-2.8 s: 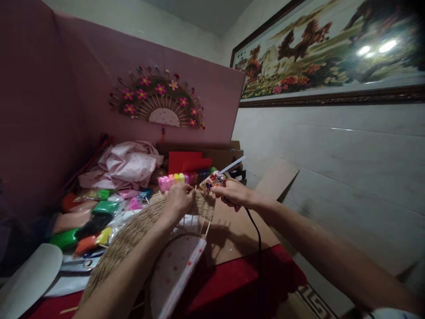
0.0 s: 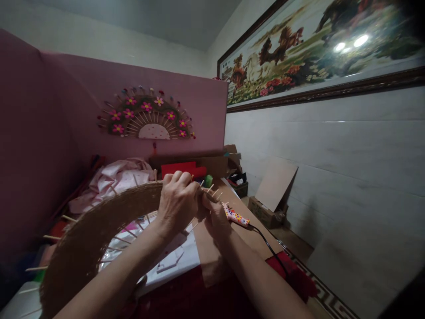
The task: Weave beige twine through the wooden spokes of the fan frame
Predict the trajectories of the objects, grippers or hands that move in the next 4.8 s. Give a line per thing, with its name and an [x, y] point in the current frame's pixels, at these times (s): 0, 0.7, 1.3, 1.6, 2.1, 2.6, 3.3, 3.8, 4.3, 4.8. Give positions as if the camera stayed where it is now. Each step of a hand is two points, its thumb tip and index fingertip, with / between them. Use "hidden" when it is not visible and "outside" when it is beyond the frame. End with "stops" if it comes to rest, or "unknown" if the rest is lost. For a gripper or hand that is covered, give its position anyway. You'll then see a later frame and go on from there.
woven twine fan with wooden spokes: [120, 232] [133, 235] [136, 239] [137, 238] [138, 236] [139, 236] [142, 233] stops
left hand: [199, 188]/[198, 191] [209, 216]/[208, 220] [212, 218]/[209, 222] stops
right hand: [202, 195]/[200, 190] [219, 218]/[215, 219] [215, 216]/[214, 218] [214, 217]/[213, 219] [217, 217]/[214, 217] [213, 217]/[213, 219] [213, 218]/[215, 222] [219, 224]/[215, 224] [217, 224]/[213, 224] [220, 222]/[214, 220]

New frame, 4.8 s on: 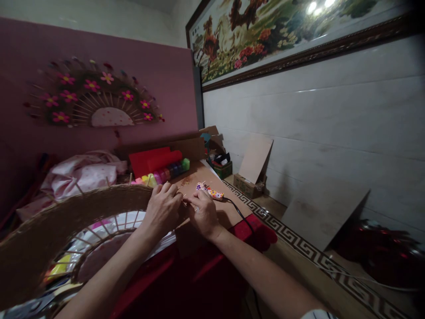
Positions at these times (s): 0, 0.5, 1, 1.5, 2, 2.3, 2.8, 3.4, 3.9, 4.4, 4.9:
woven twine fan with wooden spokes: [100, 227] [100, 227] [100, 227] [100, 228] [99, 228] [99, 227] [104, 224] [113, 226] [94, 200] [57, 192] [72, 197]
left hand: [178, 202]/[180, 204] [177, 202]/[180, 203] [178, 201]/[180, 203] [178, 202]/[179, 203] [177, 201]/[180, 203] [178, 201]/[183, 195] [162, 208]/[170, 200] [115, 274]/[122, 262] [114, 220]/[112, 214] [88, 211]/[78, 205] [95, 216]/[89, 209]
right hand: [189, 202]/[183, 201] [194, 203]/[186, 200] [194, 204]/[183, 200] [197, 204]/[185, 202] [199, 203]/[190, 198] [188, 204]/[186, 189] [180, 211]/[183, 188] [180, 214]/[185, 189] [180, 198]/[191, 172] [172, 175]/[169, 170] [164, 187]/[165, 183]

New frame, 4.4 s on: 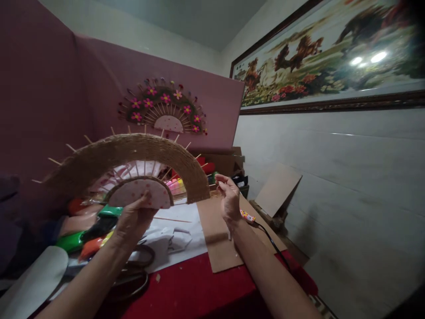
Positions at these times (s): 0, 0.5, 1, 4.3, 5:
woven twine fan with wooden spokes: [136, 172] [141, 179] [143, 178] [101, 165] [190, 164]
left hand: [150, 195]/[145, 186] [150, 201]/[148, 193] [151, 201]/[149, 194] [140, 194]/[115, 187] [200, 179]/[199, 182]
right hand: [222, 183]/[218, 177] [213, 192]/[214, 189] [216, 192]/[211, 189] [205, 196]/[206, 207] [213, 194]/[204, 192]

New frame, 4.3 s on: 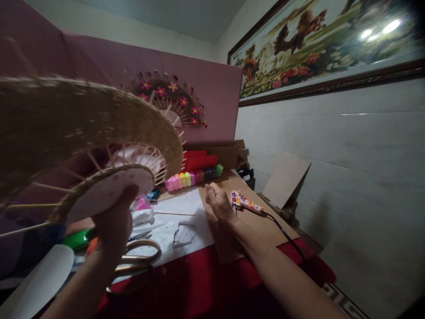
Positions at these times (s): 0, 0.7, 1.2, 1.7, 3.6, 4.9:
woven twine fan with wooden spokes: [93, 158] [188, 153] [214, 147] [213, 151] stops
crumpled pink cloth: [136, 161] [136, 161] [124, 164] [117, 166] [105, 159] [105, 159]
left hand: [138, 186]/[111, 180] [199, 167]/[200, 171] [165, 170]/[173, 167] [135, 168]/[135, 168] [177, 165]/[180, 157] [177, 166]/[171, 159]
right hand: [207, 186]/[209, 197] [215, 182]/[205, 181] [228, 171]/[225, 169] stops

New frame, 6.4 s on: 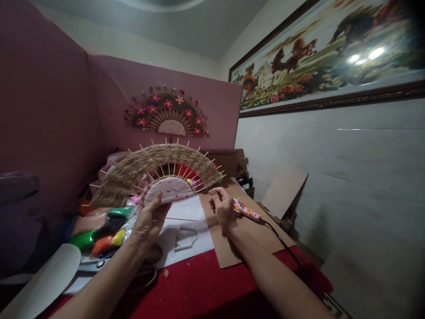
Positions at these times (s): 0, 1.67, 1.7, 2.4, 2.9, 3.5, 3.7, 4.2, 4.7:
woven twine fan with wooden spokes: [165, 173] [165, 176] [165, 176] [170, 178] stops

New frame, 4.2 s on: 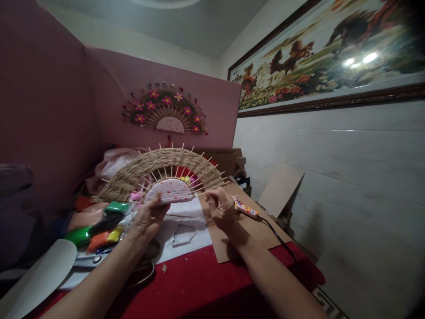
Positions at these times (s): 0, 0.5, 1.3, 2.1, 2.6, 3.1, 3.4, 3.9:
woven twine fan with wooden spokes: [166, 175] [168, 176] [178, 173] [197, 174] [193, 179] [191, 179] [190, 181] [194, 187]
left hand: [161, 196]/[160, 192] [164, 197]/[163, 193] [169, 194]/[171, 193] [160, 189]/[159, 190] [150, 185]/[148, 188] [149, 188]/[150, 187] [152, 189]/[153, 189] [148, 190]/[151, 187]
right hand: [210, 197]/[206, 197] [187, 220]/[191, 226] [185, 208]/[182, 208] [197, 199]/[198, 194] [191, 204]/[190, 201] [193, 203]/[192, 200] [193, 202]/[193, 200] [196, 198]/[197, 200]

